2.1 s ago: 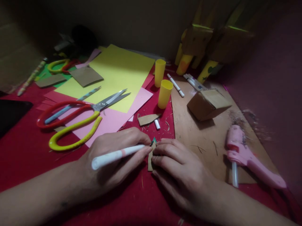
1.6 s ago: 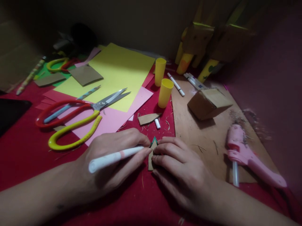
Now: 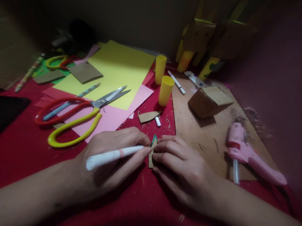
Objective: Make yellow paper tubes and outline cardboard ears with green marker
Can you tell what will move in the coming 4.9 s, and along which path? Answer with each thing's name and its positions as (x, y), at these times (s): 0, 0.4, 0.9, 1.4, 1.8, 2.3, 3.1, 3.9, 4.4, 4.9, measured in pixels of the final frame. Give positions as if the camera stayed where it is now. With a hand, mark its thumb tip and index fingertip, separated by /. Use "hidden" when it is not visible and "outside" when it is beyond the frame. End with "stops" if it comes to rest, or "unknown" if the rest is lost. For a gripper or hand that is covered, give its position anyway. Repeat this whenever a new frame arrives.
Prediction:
right hand: (159, 165)/(156, 173) (158, 166)/(155, 173) (158, 165)/(149, 163) (158, 166)/(152, 166) (158, 166)/(149, 162) stops

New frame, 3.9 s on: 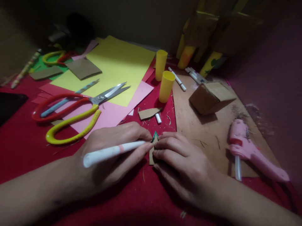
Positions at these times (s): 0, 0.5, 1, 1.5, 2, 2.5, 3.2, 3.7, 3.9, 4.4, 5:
white marker with green tip: (118, 149) (116, 148) (117, 147) (115, 149) (115, 150) (115, 150) (112, 151) (114, 151) (115, 153) stops
left hand: (148, 143)/(150, 148) (146, 142)/(148, 146) (146, 143)/(148, 148) (146, 146)/(146, 152) (147, 146)/(147, 152) (147, 147)/(148, 153) (146, 147)/(145, 153) (146, 147)/(146, 154) (148, 150)/(145, 157) stops
right hand: (158, 162)/(149, 160) (159, 162)/(149, 160) (158, 163)/(150, 160) (158, 163)/(150, 160) (158, 162)/(151, 160) (159, 162)/(152, 161) (158, 163)/(151, 160) (158, 162)/(151, 162) (159, 162)/(151, 160) (159, 162)/(153, 165) (158, 163)/(152, 160)

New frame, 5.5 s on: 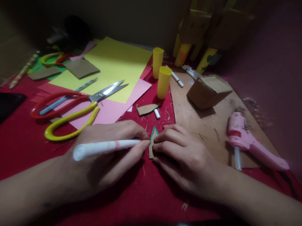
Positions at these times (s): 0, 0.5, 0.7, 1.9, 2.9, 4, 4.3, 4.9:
white marker with green tip: (113, 146) (113, 147) (110, 147) (112, 151) (108, 149) (111, 148) (110, 148) (109, 152)
left hand: (145, 141)/(143, 148) (145, 143)/(143, 152) (144, 144)/(143, 152) (143, 143)/(143, 155) (143, 142)/(143, 151) (145, 143)/(145, 153) (144, 142)/(145, 153) (144, 145)/(143, 157)

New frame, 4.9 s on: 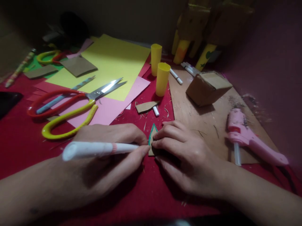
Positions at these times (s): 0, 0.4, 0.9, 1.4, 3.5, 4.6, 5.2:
white marker with green tip: (107, 149) (107, 146) (105, 147) (106, 152) (98, 156) (98, 155) (101, 154)
left hand: (143, 141)/(142, 154) (142, 143)/(141, 155) (142, 141)/(140, 153) (143, 144)/(142, 156) (144, 151)/(143, 158) (144, 153)/(141, 159) (145, 147)/(140, 165)

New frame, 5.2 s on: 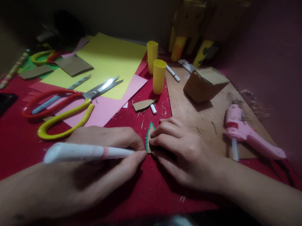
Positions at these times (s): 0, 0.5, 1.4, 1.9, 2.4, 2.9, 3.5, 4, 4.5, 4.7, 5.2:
white marker with green tip: (96, 153) (94, 149) (94, 150) (94, 150) (98, 142) (101, 137) (106, 134) (106, 136) (104, 139) (108, 137) (112, 133)
left hand: (141, 145)/(137, 162) (142, 143)/(139, 155) unknown

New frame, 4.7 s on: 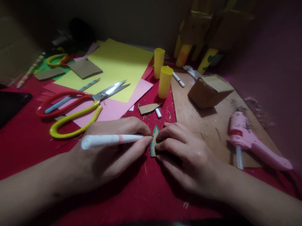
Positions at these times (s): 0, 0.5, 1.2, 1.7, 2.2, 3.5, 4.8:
white marker with green tip: (117, 139) (120, 135) (111, 124) (117, 125) (118, 132) (111, 120) (103, 108)
left hand: (147, 137)/(147, 144) (149, 134)/(149, 142) (145, 125)/(147, 130) (149, 127)/(148, 133) (148, 130)/(149, 137) (144, 130)/(142, 137) (133, 112)/(134, 116)
right hand: (163, 152)/(157, 157) (162, 152)/(156, 157) (183, 134)/(176, 135) (165, 151)/(154, 149) (171, 150)/(160, 153) (180, 149)/(172, 161) (164, 157)/(154, 132)

